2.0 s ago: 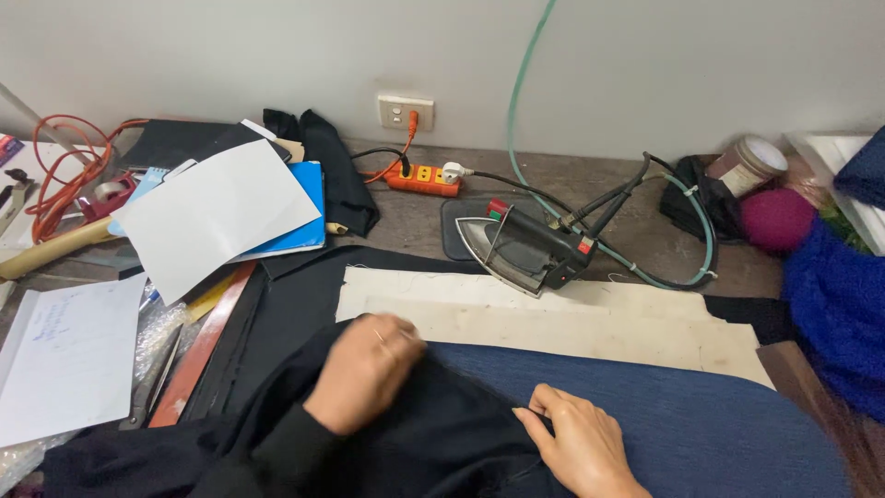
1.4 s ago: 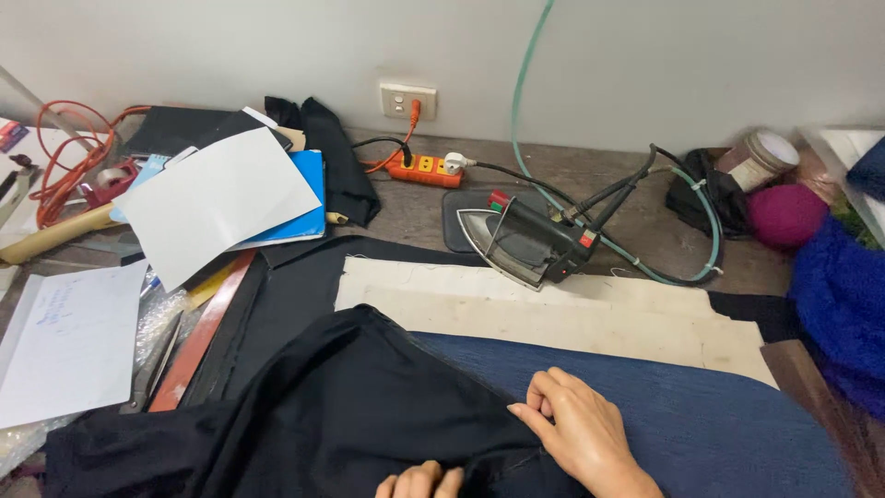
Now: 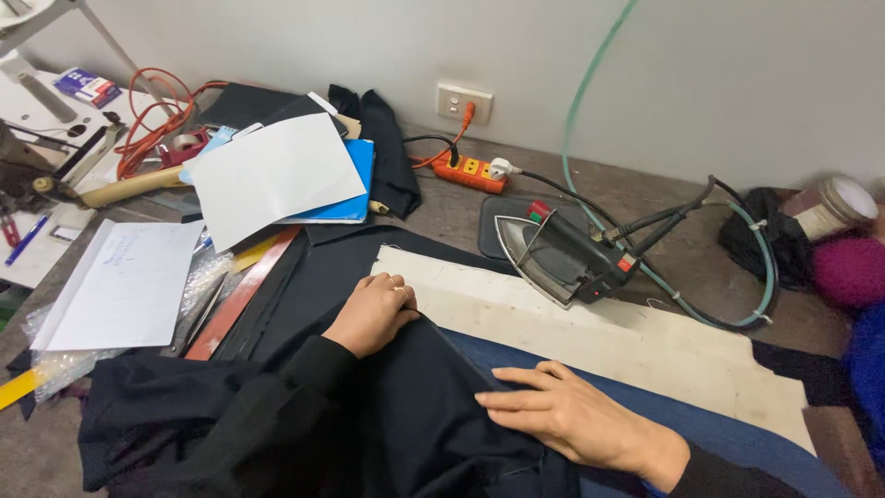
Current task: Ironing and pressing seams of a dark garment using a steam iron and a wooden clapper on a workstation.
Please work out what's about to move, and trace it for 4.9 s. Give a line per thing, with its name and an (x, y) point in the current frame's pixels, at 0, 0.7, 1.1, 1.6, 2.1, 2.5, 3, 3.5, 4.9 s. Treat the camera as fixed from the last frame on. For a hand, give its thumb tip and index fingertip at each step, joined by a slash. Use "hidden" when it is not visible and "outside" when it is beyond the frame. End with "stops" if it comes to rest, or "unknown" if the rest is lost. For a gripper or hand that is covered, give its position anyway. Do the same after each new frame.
dark navy trousers: (373, 422) (359, 420) (294, 412) (306, 414) (312, 439) stops
steam iron: (560, 257) (560, 257) (560, 257) (560, 257) (563, 255) (559, 254) (530, 285) (447, 365) (563, 353)
left hand: (417, 316)/(410, 313) (407, 316)/(402, 309) (444, 366)/(438, 367) (517, 447)/(454, 371) (522, 443)/(456, 372) (464, 405)/(455, 375) (534, 436)/(506, 426) (531, 443)/(535, 466) (546, 483)/(544, 487)
right hand: (520, 425)/(489, 416) (538, 470)/(528, 493) (531, 456)/(509, 462) (544, 458)/(539, 473) (566, 238)/(572, 226) (533, 223)/(565, 241) (522, 247)/(532, 254) (408, 358)/(457, 325) (538, 298)/(587, 316)

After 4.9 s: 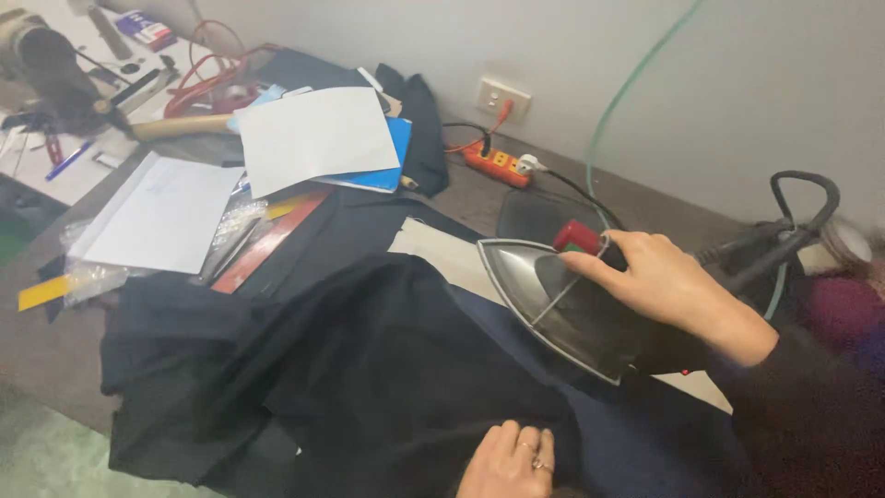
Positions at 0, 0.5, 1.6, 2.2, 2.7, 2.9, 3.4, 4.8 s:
steam iron: (581, 304) (472, 315) (473, 303) (499, 293) (509, 277) (490, 280) (553, 321) (556, 255)
left hand: (544, 427)/(541, 432) (537, 471)/(529, 457) (365, 246)/(357, 250) outside/(519, 435) (542, 422)/(541, 426) (545, 416)/(548, 414) (533, 421)/(537, 420) (550, 410)/(540, 401)
right hand: (564, 255)/(603, 282) (451, 272)/(508, 283) (454, 272)/(509, 269) (473, 243)/(527, 252) (489, 248)/(522, 260) (488, 290)/(514, 256) (557, 351)/(569, 299) (538, 223)/(562, 241)

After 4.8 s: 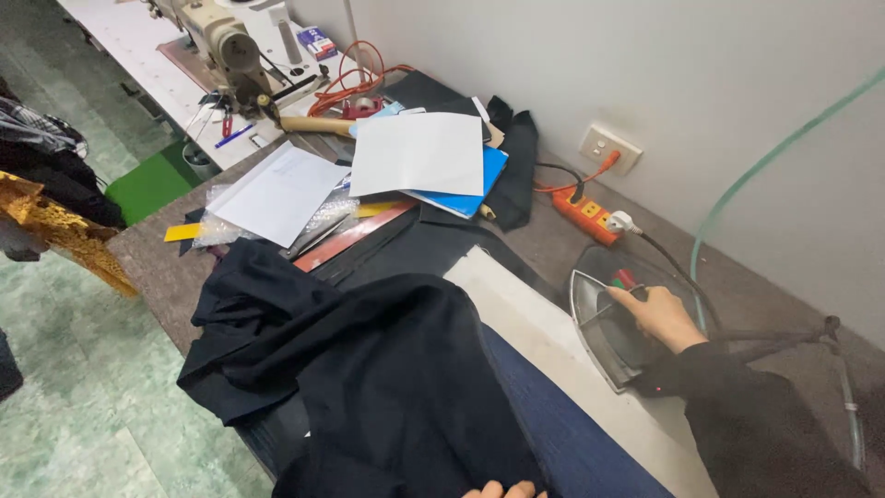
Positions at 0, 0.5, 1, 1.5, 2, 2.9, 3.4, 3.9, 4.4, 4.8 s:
dark navy trousers: (366, 380) (369, 360) (393, 366) (394, 393) (381, 399) (355, 383) (387, 375) (412, 364) (391, 352) (411, 359)
left hand: (553, 497)/(546, 482) (528, 494)/(502, 486) (435, 273)/(409, 282) (422, 326)/(431, 320) (422, 336)/(414, 331) (356, 318)/(357, 308) (461, 316)/(450, 316) (507, 326)/(506, 323) (456, 310)/(445, 305) (509, 335)/(502, 329)
right hand: (611, 289)/(636, 316) (575, 392)/(575, 393) (502, 416)/(509, 407) (488, 430)/(487, 429) (470, 439)/(470, 451) (436, 489)/outside (479, 486)/(470, 496) (502, 492)/outside (468, 483)/outside (478, 497)/outside

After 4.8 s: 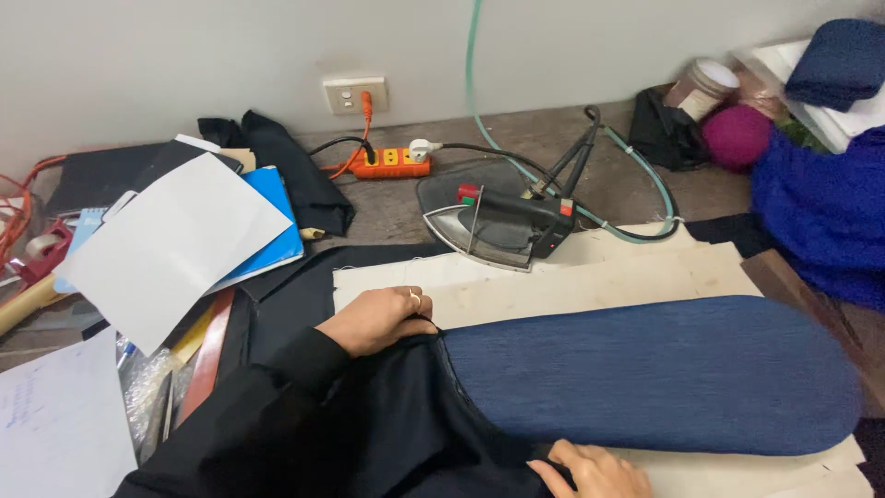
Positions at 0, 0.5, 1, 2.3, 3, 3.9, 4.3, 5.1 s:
dark navy trousers: (380, 436) (366, 428) (347, 436) (272, 472) outside (395, 434) stops
steam iron: (498, 228) (498, 228) (498, 228) (493, 226) (522, 261) (484, 395) (503, 423) (524, 419)
left hand: (436, 330)/(423, 329) (419, 322)/(403, 308) (316, 369)/(303, 373) (478, 414)/(430, 361) (403, 404)/(417, 376) (346, 381)/(347, 365) (336, 372)/(330, 359) (343, 338)/(332, 342)
right hand: (530, 460)/(558, 468) (435, 385)/(419, 340) (437, 387)/(419, 342) (485, 209)/(505, 209) (509, 217)/(560, 236) (451, 353)/(503, 346) (473, 385)/(529, 373) (509, 417)/(548, 390)

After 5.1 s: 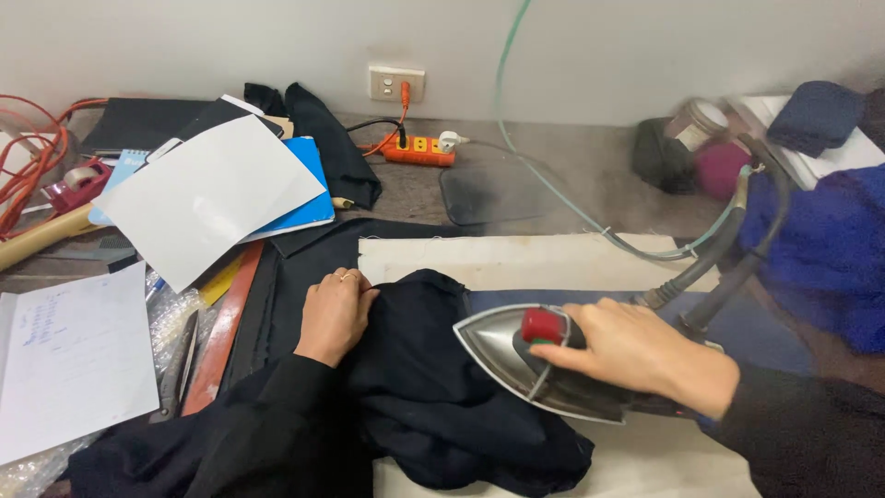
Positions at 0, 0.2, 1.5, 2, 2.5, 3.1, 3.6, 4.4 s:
dark navy trousers: (415, 387) (415, 387) (370, 394) (375, 390) (327, 401) (288, 350) (315, 377) (422, 355)
steam iron: (550, 360) (579, 359) (508, 208) stops
left hand: (376, 294)/(365, 296) (373, 297)/(362, 302) (361, 319)/(354, 311) (315, 311)/(305, 300) (433, 464)/(428, 426) (122, 335)/(104, 267) (458, 437)/(451, 399) (582, 413)/(569, 412)
right hand: (542, 352)/(570, 339) (581, 357)/(601, 337) (544, 239)/(536, 247) (547, 478)/(542, 417) unknown

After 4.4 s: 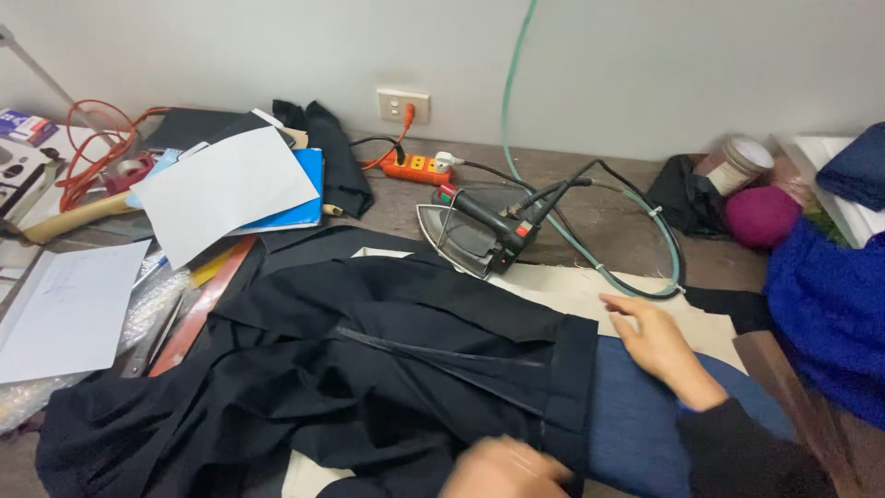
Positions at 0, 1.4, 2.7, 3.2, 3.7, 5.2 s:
dark navy trousers: (359, 367) (393, 368) (387, 372) (382, 373) (388, 371) (415, 372)
left hand: (510, 461)/(503, 458) (324, 357)/(326, 330) (316, 336)/(336, 339) (320, 352)/(324, 344) (323, 342)/(319, 348) (356, 294)/(352, 297)
right hand: (611, 317)/(600, 299) (584, 371)/(589, 352) (583, 372)/(584, 359) stops

